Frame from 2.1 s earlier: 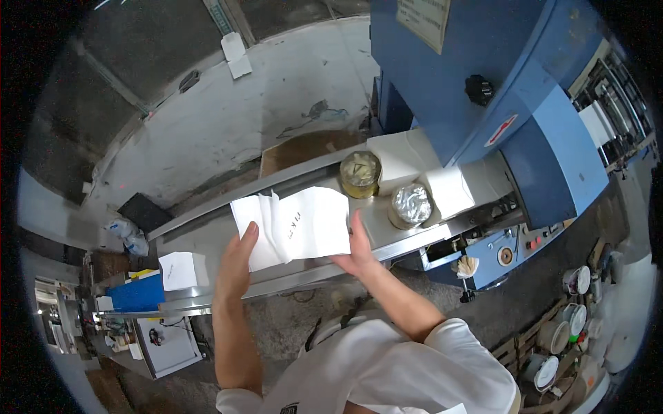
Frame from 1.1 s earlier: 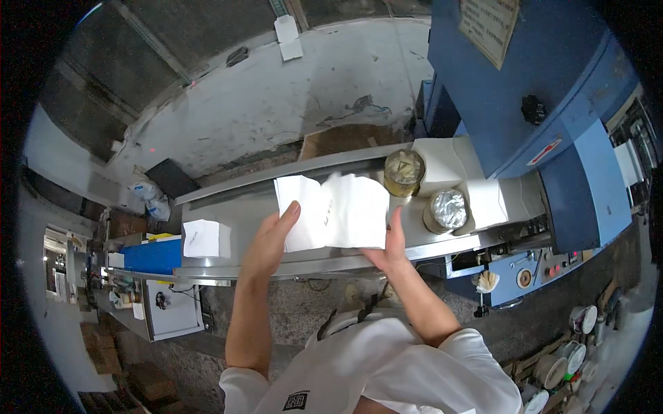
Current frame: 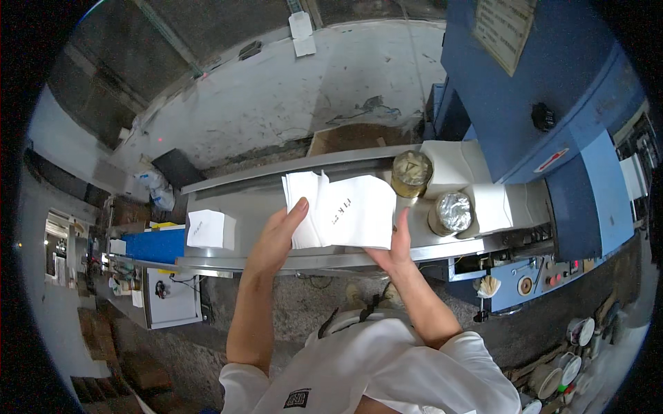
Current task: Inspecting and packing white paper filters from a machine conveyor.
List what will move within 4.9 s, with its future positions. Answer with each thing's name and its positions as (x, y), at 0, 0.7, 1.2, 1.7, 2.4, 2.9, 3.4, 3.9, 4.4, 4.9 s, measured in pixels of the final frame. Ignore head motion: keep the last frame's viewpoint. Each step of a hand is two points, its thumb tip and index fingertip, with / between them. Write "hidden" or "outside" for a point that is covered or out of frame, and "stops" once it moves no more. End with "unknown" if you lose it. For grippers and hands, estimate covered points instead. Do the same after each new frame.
stack of white paper filters: (340, 211) (339, 210) (343, 212) (345, 216) (325, 215) (336, 225) (329, 222) (341, 218) (352, 224) (349, 222)
left hand: (306, 200)/(319, 209) (307, 200)/(316, 211) (306, 199)/(326, 204) (330, 216)/(336, 211) (301, 217)/(325, 209) (310, 239)/(324, 218) (298, 220)/(314, 216) (323, 220)/(330, 216) (338, 223)/(342, 220) (336, 221)/(340, 217)

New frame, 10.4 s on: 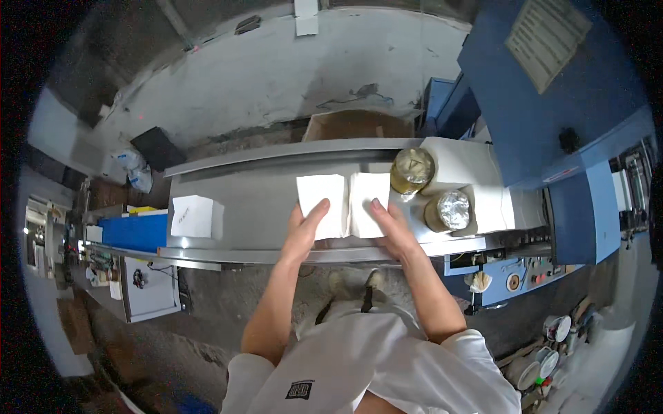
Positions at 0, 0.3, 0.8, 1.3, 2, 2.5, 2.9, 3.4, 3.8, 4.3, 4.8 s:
stack of white paper filters: (343, 205) (347, 202) (346, 195) (342, 199) (354, 198) stops
stack of white paper filters: hidden hidden hidden hidden (431, 163) (429, 168) (424, 166) (416, 156) (385, 126) (377, 198) (365, 193)
yellowish tape-wrapped round weight: (412, 171) (412, 171) (412, 171) (412, 171) (404, 173) (405, 202) (403, 202) (399, 196) (429, 162) (435, 164) (435, 164)
left hand: (329, 200)/(323, 195) (323, 205)/(326, 200) (289, 203)/(308, 196) (300, 214)/(292, 202) (355, 153)/(345, 137) (451, 153)/(423, 139) (443, 154)/(424, 144) (411, 133)/(408, 133) (357, 114)/(361, 103) (368, 179)/(362, 164) (362, 179)/(359, 164)
right hand: (374, 200)/(368, 201) (346, 213)/(364, 194) (324, 234)/(335, 210) (344, 218)/(353, 195) (389, 172)/(402, 151) (376, 205)/(378, 183) (377, 208)/(376, 187) (380, 205)/(380, 179) (417, 171)/(422, 150) (422, 181)/(414, 183) (390, 217)/(411, 191)

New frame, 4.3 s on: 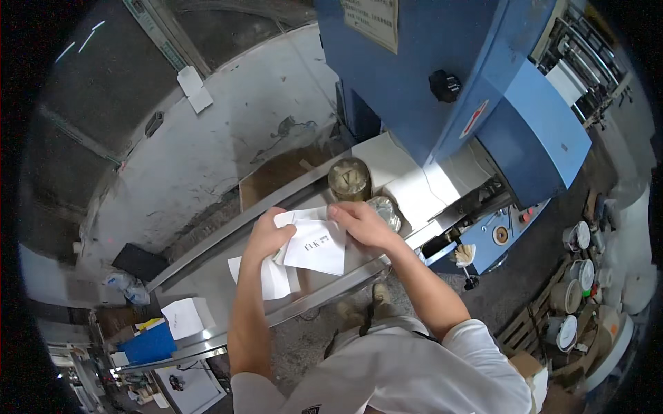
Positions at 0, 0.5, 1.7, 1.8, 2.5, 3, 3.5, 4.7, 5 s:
left hand: (295, 228)/(287, 216) (289, 231)/(285, 217) (288, 220)/(294, 222) (293, 220)/(301, 221) (270, 231)/(276, 229) (267, 240)/(274, 235) (263, 240)/(274, 237) (268, 239)/(277, 232) (269, 235)/(280, 229)
right hand: (333, 213)/(333, 214) (321, 259)/(333, 223) (328, 210)/(323, 216) (325, 211)/(319, 218) (356, 206)/(331, 207) (359, 208)/(328, 210) (362, 209)/(327, 211) unknown

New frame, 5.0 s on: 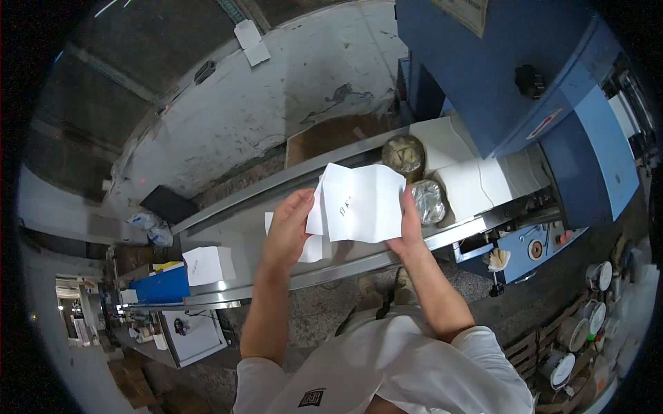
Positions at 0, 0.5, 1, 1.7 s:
left hand: (313, 195)/(325, 191) (355, 211)/(351, 203) (330, 205)/(330, 198) (317, 204)/(316, 193)
right hand: (414, 185)/(378, 181) (379, 185)/(365, 194) (403, 185)/(378, 184) (415, 185)/(381, 178)

